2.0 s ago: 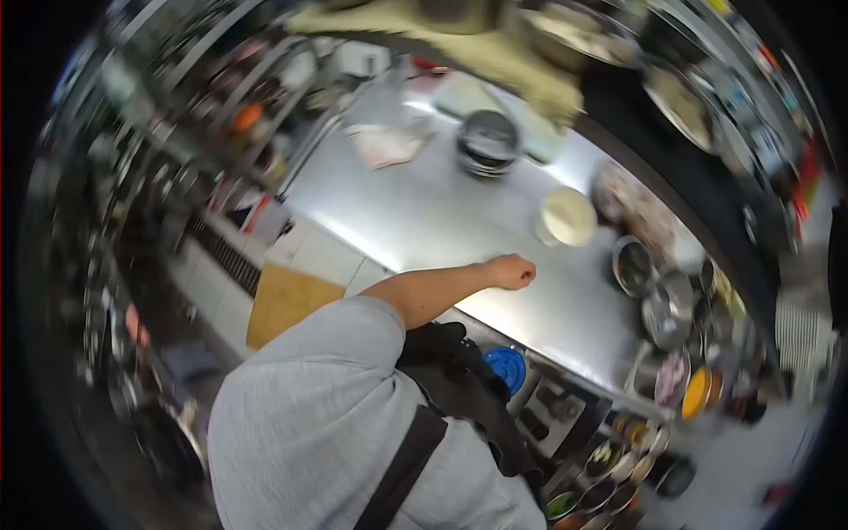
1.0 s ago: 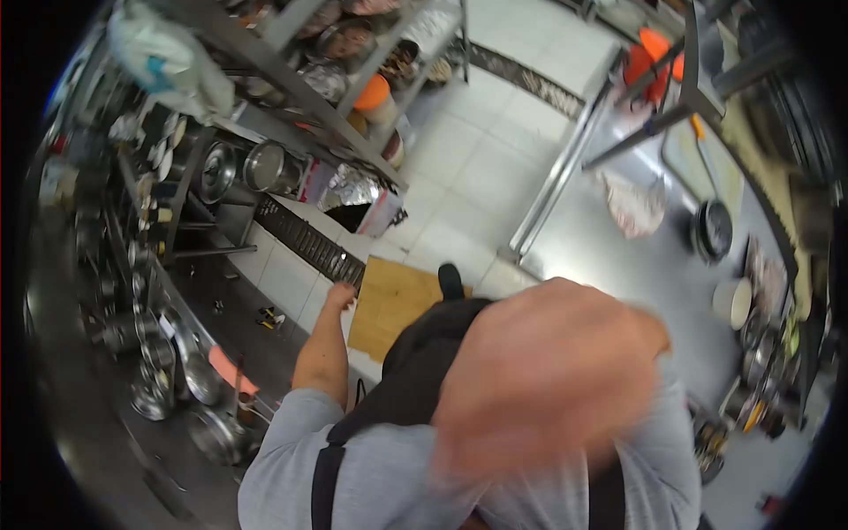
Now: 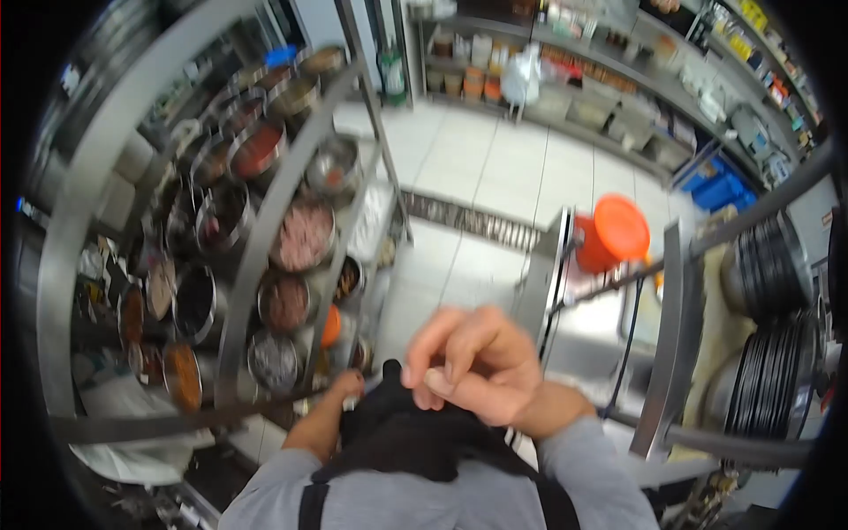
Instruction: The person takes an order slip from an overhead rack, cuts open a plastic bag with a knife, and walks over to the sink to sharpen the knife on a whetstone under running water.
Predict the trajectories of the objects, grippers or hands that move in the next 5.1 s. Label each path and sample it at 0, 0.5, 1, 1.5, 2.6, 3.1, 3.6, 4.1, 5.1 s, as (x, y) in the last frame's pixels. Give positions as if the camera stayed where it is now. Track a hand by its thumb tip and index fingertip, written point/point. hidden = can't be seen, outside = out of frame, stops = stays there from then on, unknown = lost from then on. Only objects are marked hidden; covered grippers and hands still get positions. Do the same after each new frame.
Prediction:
left hand: (361, 385)/(359, 383) (412, 254)/(410, 260) (456, 142)/(452, 146) (431, 152)/(427, 155) (424, 76)/(423, 79) (445, 53)/(444, 54) (437, 58)/(434, 62) stops
right hand: (441, 381)/(449, 391) (471, 170)/(470, 169) (543, 130)/(544, 133) (551, 117)/(552, 122) (566, 2)/(565, 6) outside outside outside outside

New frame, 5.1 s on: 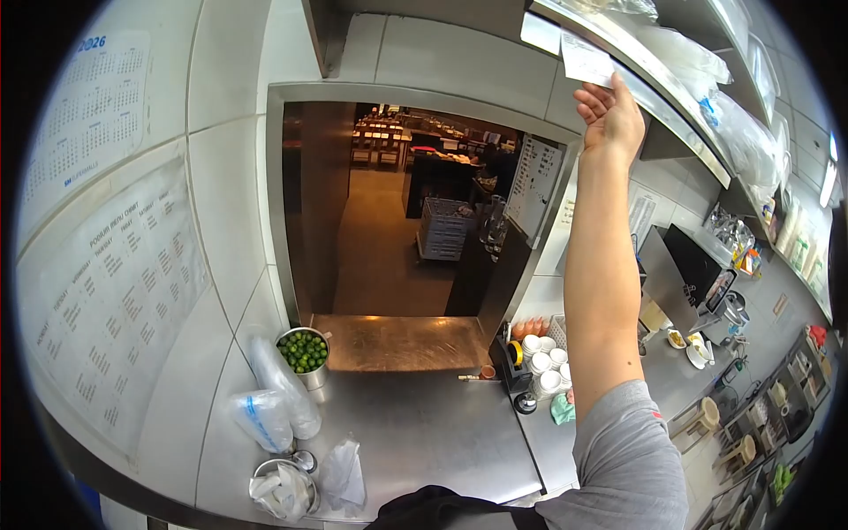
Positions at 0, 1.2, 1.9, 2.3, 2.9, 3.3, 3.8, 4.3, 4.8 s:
white paper order slip: (587, 61) (795, 236) hidden hidden hidden hidden hidden hidden hidden
left hand: outside (483, 525)/(476, 525) (561, 504)/(555, 502) (660, 486)/(657, 486) (698, 516)/(695, 516) outside outside outside unknown

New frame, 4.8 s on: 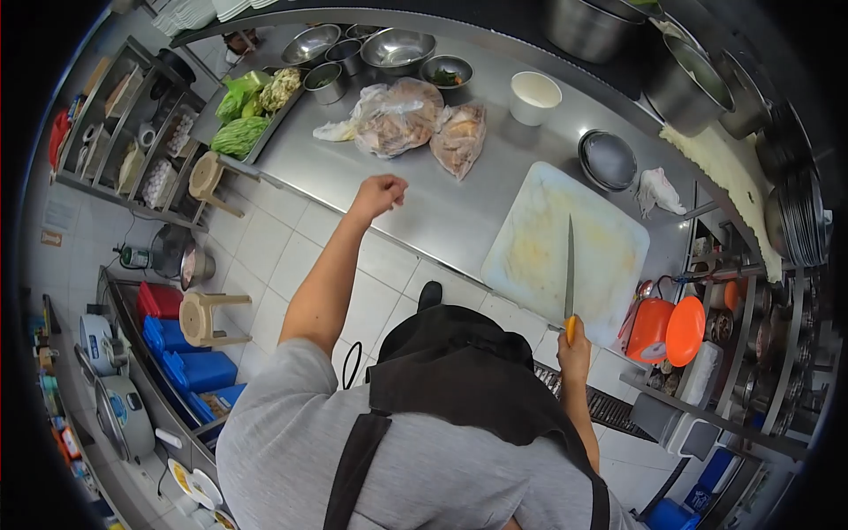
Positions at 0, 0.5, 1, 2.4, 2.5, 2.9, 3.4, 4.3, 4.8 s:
knife with orange handle: (570, 285) (569, 285) (565, 275) (505, 235) (500, 224) (484, 227) (474, 213) (465, 188) (487, 209)
small clear plastic bag of meat: (458, 139) (461, 140) (488, 164) (480, 185) (477, 185) (460, 178) (455, 174) (457, 170) (446, 153)
left hand: (400, 189)/(405, 187) (448, 114)/(446, 113) (459, 127)/(454, 129) (488, 164)/(485, 156) (487, 165)/(484, 156) (468, 154)/(459, 145) (463, 150)/(455, 141) (467, 143)/(463, 137) (434, 120)/(431, 118)
right hand: (564, 335)/(574, 318) (557, 331)/(571, 314) (560, 313)/(563, 311) (517, 258)/(506, 264) (510, 234)/(499, 241) (497, 235)/(485, 243) (486, 219)/(473, 226) (474, 187)/(464, 192) (493, 221)/(487, 223)

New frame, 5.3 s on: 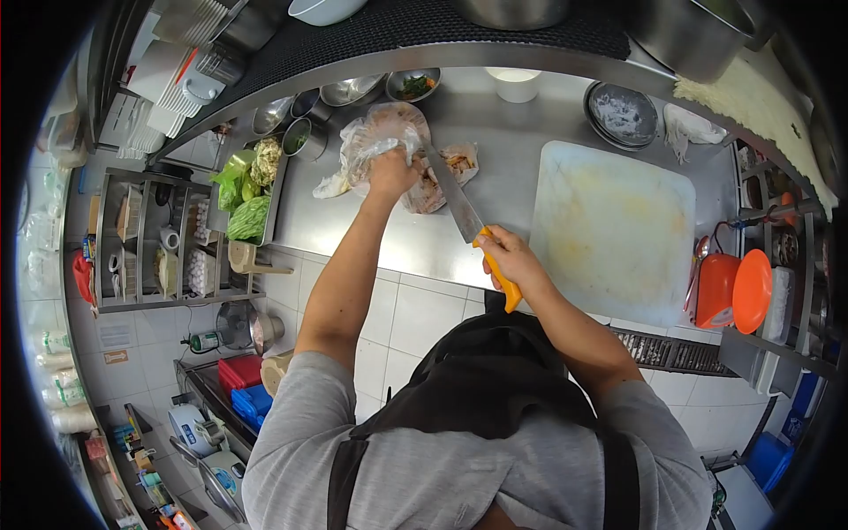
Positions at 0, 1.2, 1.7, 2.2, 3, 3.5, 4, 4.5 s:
knife with orange handle: (470, 225) (550, 199) (654, 336) (656, 477) (694, 492) (707, 496) (759, 482) (773, 474)
small clear plastic bag of meat: (440, 178) (471, 162) (471, 162) hidden hidden hidden hidden hidden
left hand: (417, 161)/(405, 160) (395, 183)/(389, 183) (544, 218)/(557, 209) (689, 422)/(693, 415) (733, 384)/(733, 376) (768, 414)/(767, 409) (783, 402)/(780, 401) unknown
right hand: (480, 238)/(477, 242) (552, 236)/(553, 226) (628, 391)/(654, 375) (630, 495)/(640, 491) (642, 518)/(640, 518) (701, 502)/(699, 502) (754, 488)/(753, 487) (772, 476)/(770, 477)

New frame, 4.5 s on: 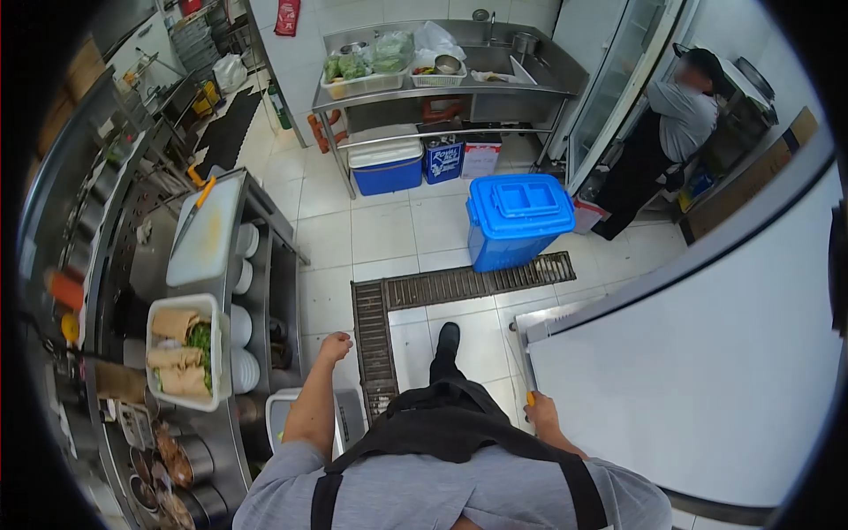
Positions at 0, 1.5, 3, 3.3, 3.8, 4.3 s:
knife with orange handle: (525, 380) (505, 110) (563, 75) stops
left hand: (350, 342)/(349, 340) (438, 98)/(439, 102) outside outside outside outside
right hand: (528, 405)/(531, 393) (501, 116)/(507, 114) (564, 83)/(568, 84) stops

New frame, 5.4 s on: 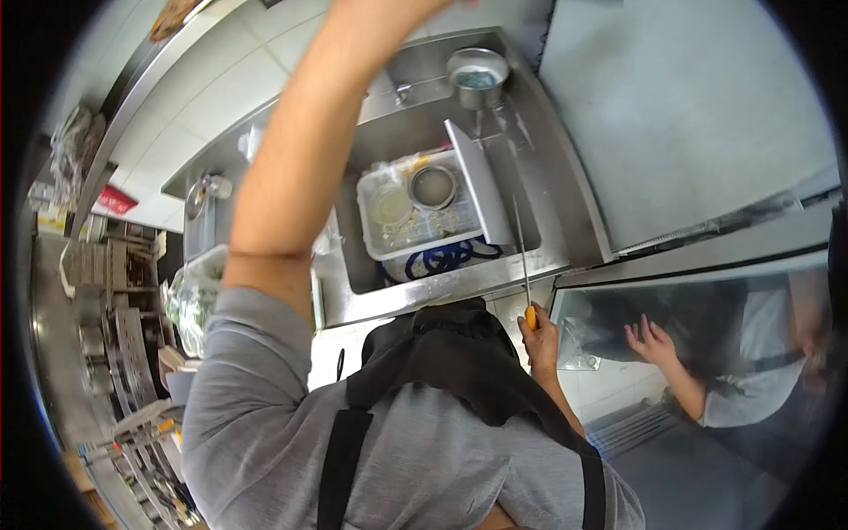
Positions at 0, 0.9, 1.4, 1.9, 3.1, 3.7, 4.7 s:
knife with orange handle: (526, 278) (516, 262) (539, 232) (534, 221) (384, 145) (427, 201) (391, 140)
dark gray whetstone: hidden (424, 126) (438, 116) (429, 129) (356, 167) (266, 185) (319, 183)
large white plastic bag: (252, 146) (252, 146) (252, 146) (252, 146) (252, 146) (252, 192) (242, 213)
left hand: outside (388, 137)/(403, 120) (406, 120)/(419, 109) (407, 153)/(411, 139) (341, 168)/(352, 171) (256, 193)/(263, 193) (313, 194)/(310, 200)
right hand: (520, 317)/(530, 301) (503, 297)/(516, 289) (531, 271)/(542, 263) (526, 266)/(536, 257) (386, 155)/(394, 165) (439, 223)/(444, 226) (395, 146)/(408, 154)

